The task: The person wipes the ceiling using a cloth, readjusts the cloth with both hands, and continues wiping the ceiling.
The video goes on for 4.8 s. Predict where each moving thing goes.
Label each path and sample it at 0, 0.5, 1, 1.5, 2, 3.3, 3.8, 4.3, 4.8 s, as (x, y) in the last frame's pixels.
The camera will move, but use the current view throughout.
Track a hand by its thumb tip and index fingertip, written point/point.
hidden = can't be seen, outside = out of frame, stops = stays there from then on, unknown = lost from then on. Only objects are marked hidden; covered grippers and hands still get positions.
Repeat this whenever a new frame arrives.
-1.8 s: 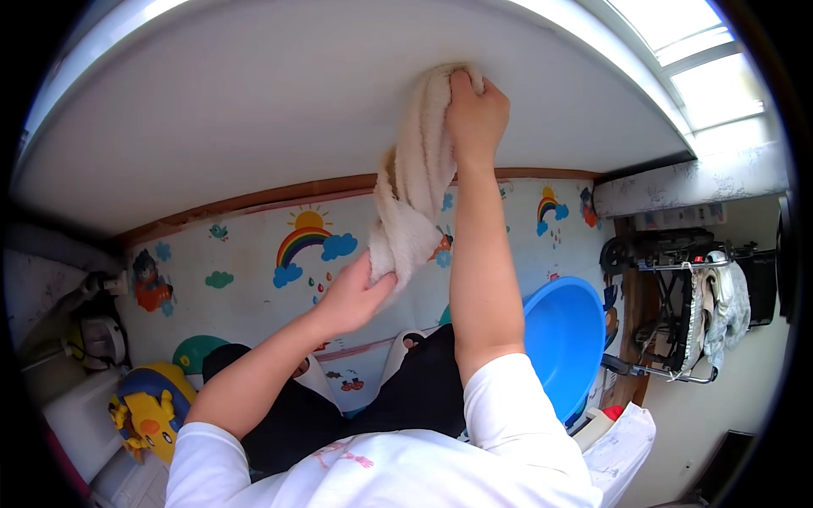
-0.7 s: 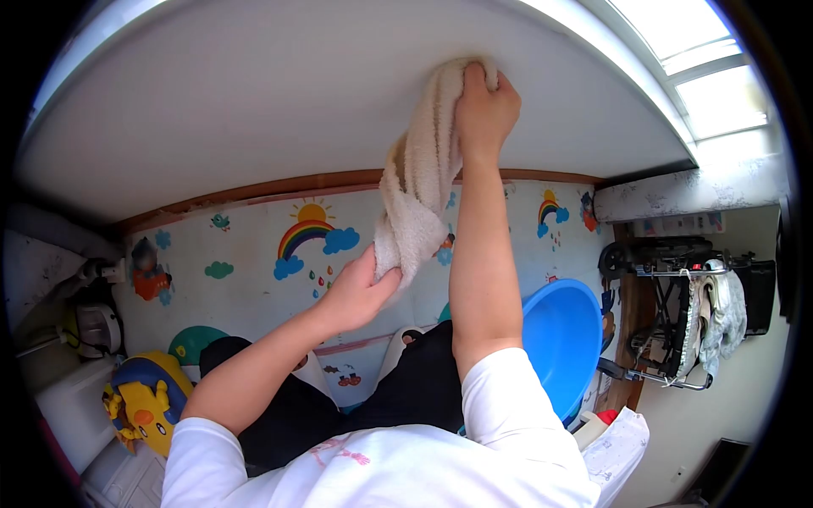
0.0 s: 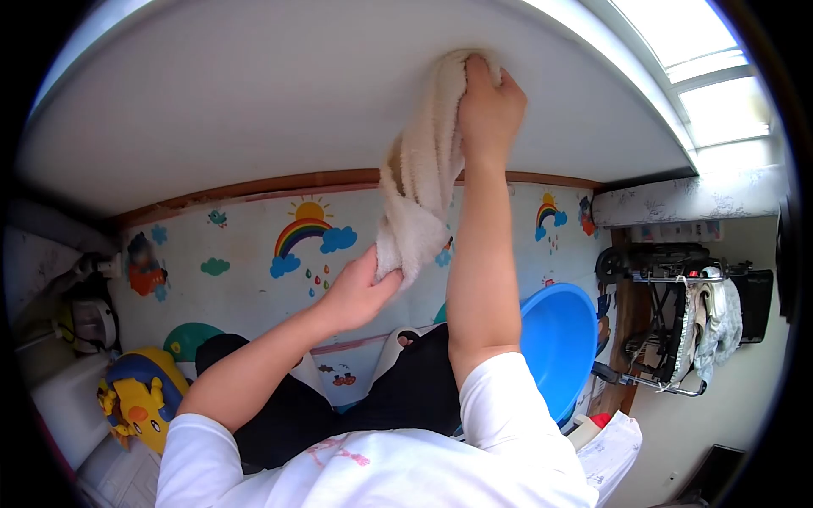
cream cloth: (423, 168) (423, 169) (416, 171) (415, 165) (443, 165) (445, 168) (417, 164) (444, 174) (421, 167)
left hand: (398, 275)/(400, 249) (395, 270)/(399, 244) (393, 271)/(394, 242) (401, 264)/(403, 235) (405, 261)/(405, 231) (400, 268)/(405, 240) (400, 269)/(402, 244) (404, 277)/(408, 253) (401, 277)/(406, 255)
right hand: (478, 61)/(467, 73) (479, 68)/(471, 83) (481, 70)/(472, 83) (459, 68)/(456, 86) (501, 72)/(495, 87) (514, 67)/(496, 80) (462, 63)/(459, 83) (509, 68)/(498, 81) (464, 66)/(460, 85)

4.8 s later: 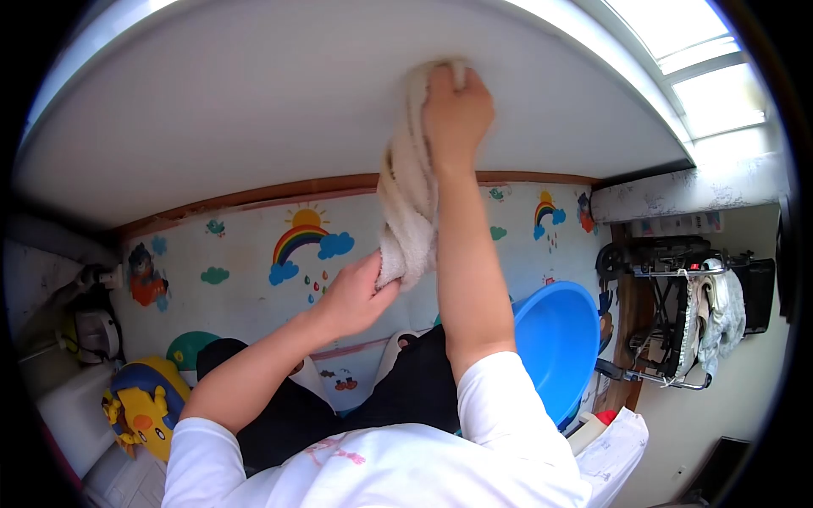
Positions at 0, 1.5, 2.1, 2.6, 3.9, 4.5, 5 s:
left hand: (394, 281)/(398, 260) (380, 280)/(379, 264) (376, 280)/(375, 262) (375, 283)/(372, 265) (371, 286)/(369, 268) (363, 277)/(363, 257) (369, 273)/(370, 252)
right hand: (447, 68)/(445, 87) (470, 69)/(461, 86) (467, 71)/(461, 84) (466, 70)/(456, 86) (466, 70)/(458, 84) (468, 71)/(461, 88) (468, 63)/(460, 81)

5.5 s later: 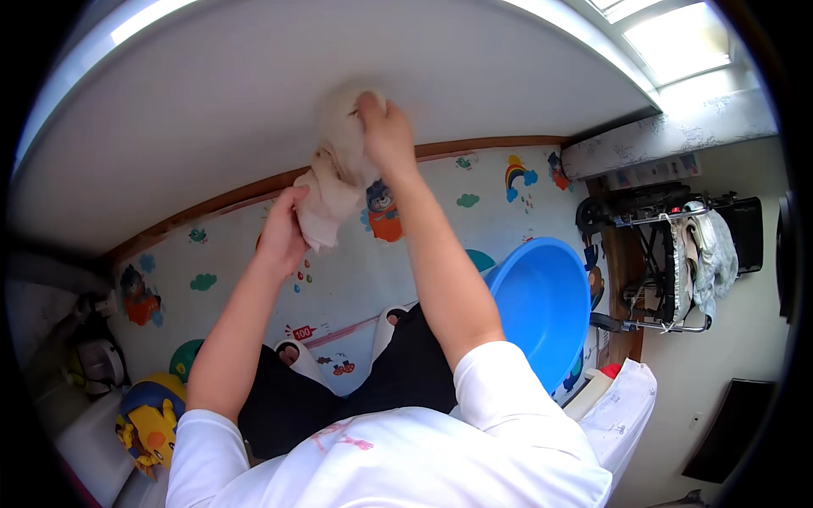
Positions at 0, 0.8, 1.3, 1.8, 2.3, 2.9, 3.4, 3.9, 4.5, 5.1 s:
cream cloth: (335, 165) (318, 165) (420, 82) (404, 68) (367, 139) (386, 110) (377, 121) (370, 123) (351, 145) (325, 144)
left hand: (305, 189)/(320, 188) (327, 205)/(333, 172) (355, 283)/(355, 265) (353, 302)/(354, 285) (361, 314)/(355, 306) (361, 320)/(355, 311) (367, 331)/(360, 322) (366, 340)/(360, 331) (360, 347)/(355, 338) (347, 341)/(340, 332)
right hand: (367, 96)/(368, 106) (326, 166)/(342, 142) (430, 82)/(459, 64) (411, 57)/(434, 27) (373, 109)/(383, 88) (393, 64)/(404, 50) (382, 76)/(393, 65) (377, 70)/(387, 60) (349, 92)/(355, 81) (331, 111)/(339, 103)

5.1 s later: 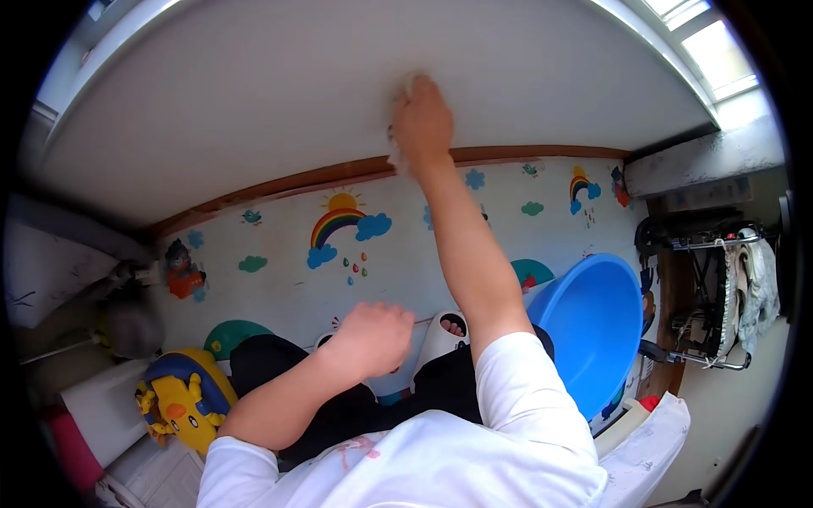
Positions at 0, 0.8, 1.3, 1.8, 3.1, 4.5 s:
cream cloth: (396, 130) (400, 147) (391, 141) (409, 143) (338, 156) (356, 201)
left hand: (400, 339)/(394, 328) (412, 346)/(408, 334) (416, 366)/(411, 352) (410, 374)/(408, 358) (406, 366)/(403, 348) (400, 366)/(400, 353)
right hand: (404, 96)/(412, 89) (422, 107)/(426, 107) (406, 105)/(413, 98) (438, 111)/(437, 115) (360, 105)/(358, 110) (357, 166)/(361, 167)

